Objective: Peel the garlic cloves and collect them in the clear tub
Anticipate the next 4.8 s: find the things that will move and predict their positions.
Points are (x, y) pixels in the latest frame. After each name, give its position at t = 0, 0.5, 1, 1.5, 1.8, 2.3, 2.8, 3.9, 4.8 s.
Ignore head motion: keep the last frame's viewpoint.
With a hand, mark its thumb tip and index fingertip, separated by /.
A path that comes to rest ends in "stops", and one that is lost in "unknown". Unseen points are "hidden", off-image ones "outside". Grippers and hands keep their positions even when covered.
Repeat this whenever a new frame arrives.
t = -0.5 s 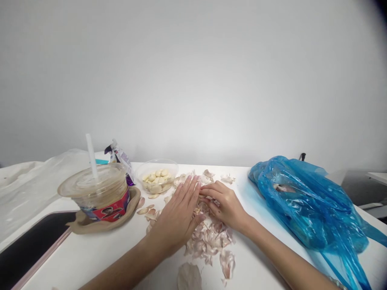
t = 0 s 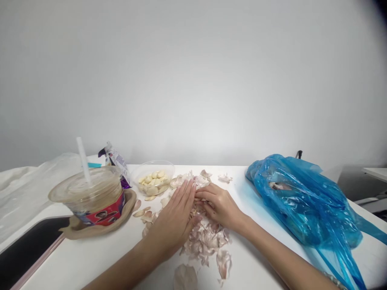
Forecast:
garlic clove: hidden hidden hidden hidden (192, 194) (193, 198) (196, 201) (194, 203) (194, 206)
left hand: (199, 217)/(198, 189) (200, 219)/(197, 190) (199, 215)/(197, 191) (200, 209)/(198, 189) (195, 199)/(197, 186) (195, 198)/(196, 191) (193, 196)/(195, 192) (192, 198)/(198, 196) (192, 200)/(199, 200)
right hand: (205, 202)/(192, 199) (205, 201)/(193, 200) (205, 202)/(194, 201) (204, 200)/(193, 199) (202, 201)/(193, 195) (199, 205)/(194, 195) (198, 206)/(193, 197) (199, 206)/(192, 202) (200, 209)/(191, 205)

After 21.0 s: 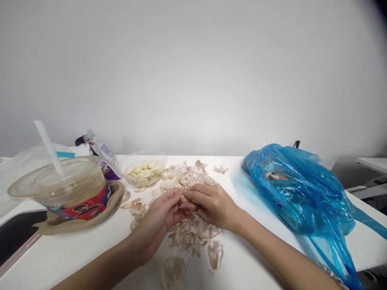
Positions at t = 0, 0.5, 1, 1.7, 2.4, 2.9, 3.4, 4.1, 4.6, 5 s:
left hand: (184, 191)/(191, 196) (185, 192)/(191, 198) (185, 195)/(191, 203) (184, 193)/(191, 195) (185, 192)/(192, 197) (184, 191)/(192, 197) (186, 196)/(191, 197) (187, 194)/(197, 202) (183, 191)/(190, 189) (183, 192)/(189, 181)

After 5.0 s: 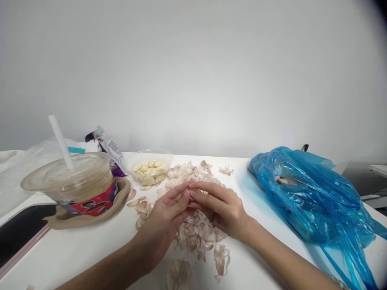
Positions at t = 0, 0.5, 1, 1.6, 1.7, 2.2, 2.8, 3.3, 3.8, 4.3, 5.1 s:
small thin metal knife: hidden hidden (227, 184) (214, 184) (213, 187) (212, 190) (212, 191) (213, 192) (213, 190) (221, 185) (214, 196)
left hand: (191, 192)/(197, 182) (192, 194)/(197, 182) (197, 195)/(204, 188) (193, 194)/(194, 186) (193, 194)/(192, 187) (196, 197)/(191, 189) (198, 201)/(193, 192) stops
right hand: (197, 206)/(189, 194) (234, 177)/(207, 174) (238, 164)/(209, 172) (204, 183)/(202, 184) (201, 187)/(199, 184) (201, 192)/(198, 189) (201, 193)/(197, 191) (202, 193)/(198, 193) (203, 192)/(198, 193) (210, 184)/(206, 188) (202, 196)/(197, 196)

